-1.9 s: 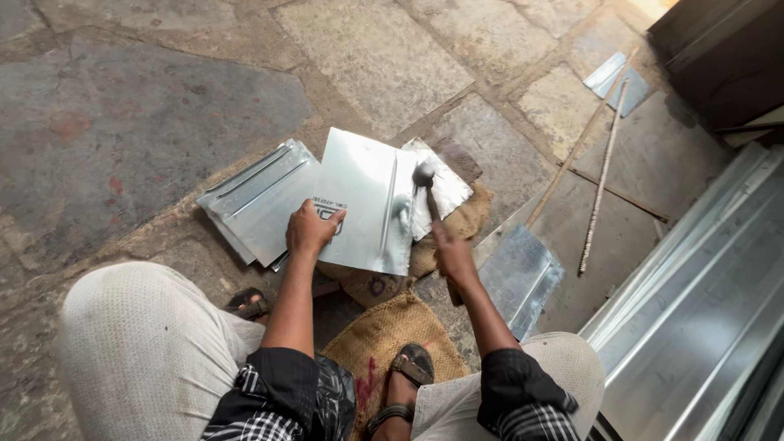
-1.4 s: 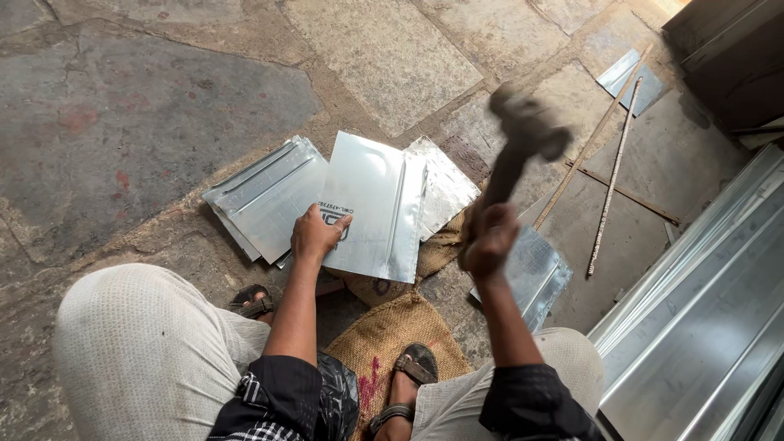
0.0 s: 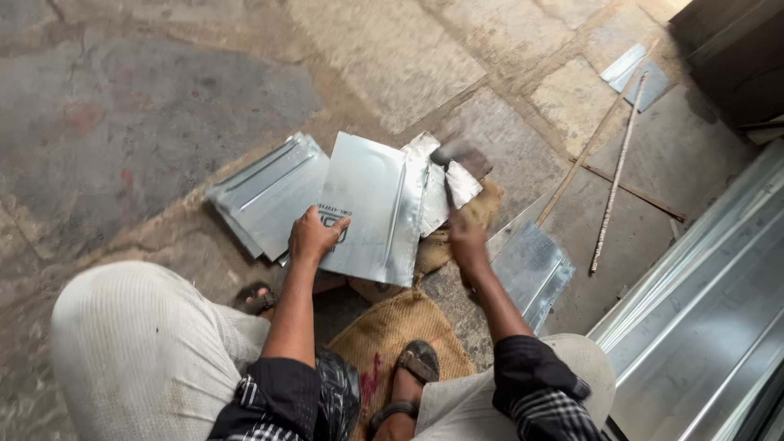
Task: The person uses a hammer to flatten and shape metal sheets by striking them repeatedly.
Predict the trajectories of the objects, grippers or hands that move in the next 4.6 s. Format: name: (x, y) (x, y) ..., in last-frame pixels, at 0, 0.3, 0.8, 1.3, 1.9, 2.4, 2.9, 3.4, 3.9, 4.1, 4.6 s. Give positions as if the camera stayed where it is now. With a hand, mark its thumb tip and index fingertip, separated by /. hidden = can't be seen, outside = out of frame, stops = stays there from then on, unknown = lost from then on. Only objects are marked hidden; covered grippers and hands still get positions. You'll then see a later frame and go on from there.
hammer with wooden handle: (452, 203) (473, 161) (456, 209) (460, 188) (464, 172) (484, 151) (496, 125) (469, 190) (456, 200) (485, 164) (476, 184)
right hand: (456, 207)/(451, 222) (470, 193)/(463, 208) (460, 202)/(450, 225) (458, 193)/(457, 211) (455, 188)/(453, 197) (466, 178)/(462, 187) (486, 156)/(488, 153) (458, 197)/(467, 164) (445, 203)/(456, 176) (475, 184)/(487, 147) (468, 196)/(479, 159)

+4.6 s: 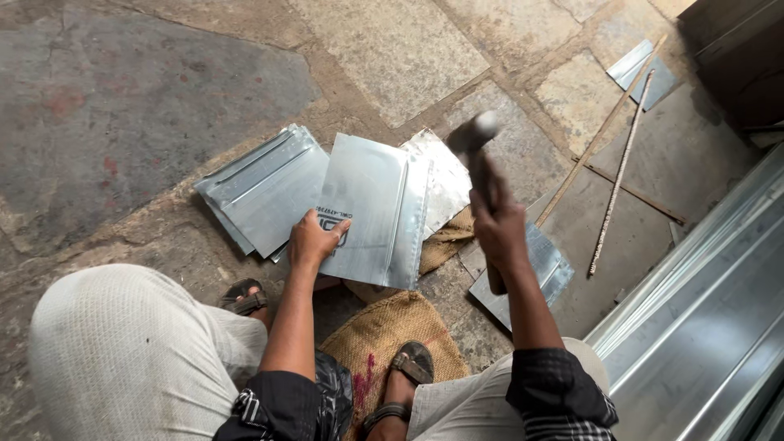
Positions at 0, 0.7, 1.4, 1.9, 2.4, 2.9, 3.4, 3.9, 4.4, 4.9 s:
hammer with wooden handle: (484, 186) (484, 179) (449, 218) (452, 214) (449, 217) (448, 219) (447, 218) (456, 205) (449, 214) (443, 210)
metal sheet with black printed logo: (370, 213) (366, 208) (366, 205) (369, 202) (371, 197) (370, 194) (370, 194) (376, 173) (372, 169) (370, 168)
left hand: (350, 223)/(325, 225) (348, 222)/(324, 226) (350, 218)/(324, 221) (351, 217)/(326, 220) (353, 212)/(328, 217) (352, 209)/(327, 213) (351, 207)/(325, 209) (354, 187)/(329, 191) (353, 184)/(326, 186) (351, 181)/(325, 184)
right hand: (475, 198)/(489, 160) (470, 197)/(484, 169) (447, 219)/(456, 183) (447, 213)/(458, 181) (449, 215)/(455, 183) (447, 218)/(459, 185) (441, 221)/(455, 187) (447, 211)/(459, 173) (444, 214)/(452, 182) (440, 210)/(446, 181)

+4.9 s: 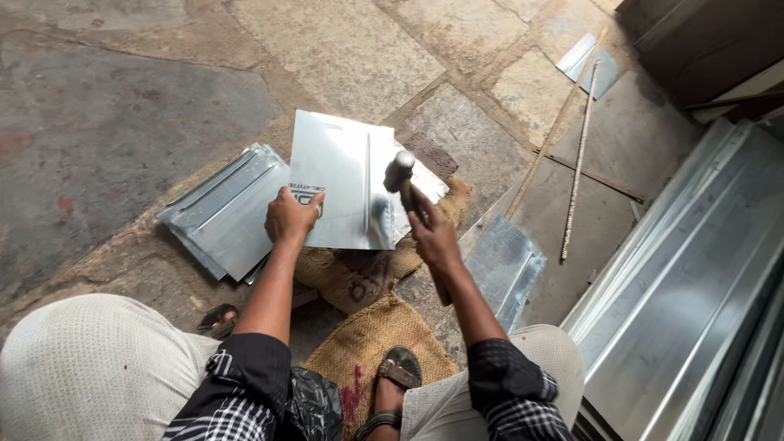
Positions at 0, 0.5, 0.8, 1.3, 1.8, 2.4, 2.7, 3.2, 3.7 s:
hammer with wooden handle: (415, 213) (430, 210) (454, 184) (435, 216) (430, 233) (426, 255) (457, 247) (531, 221) (529, 226)
metal sheet with black printed logo: (342, 180) (347, 183) (347, 170) (347, 157) (345, 159) (334, 167) (324, 176) (418, 173) (373, 215)
left hand: (324, 195)/(298, 200) (329, 197)/(301, 199) (331, 187)/(305, 193) (330, 175)/(305, 180) (329, 175)/(301, 180) (319, 182)/(288, 186) (307, 185)/(282, 191) (363, 175)/(354, 174) (310, 209)/(320, 202)
right hand: (413, 214)/(415, 185) (424, 212)/(427, 183) (449, 206)/(460, 168) (427, 228)/(431, 197) (427, 238)/(430, 207) (414, 248)/(420, 222) (451, 241)/(458, 218) (528, 221)/(549, 194) (526, 229)/(547, 201)

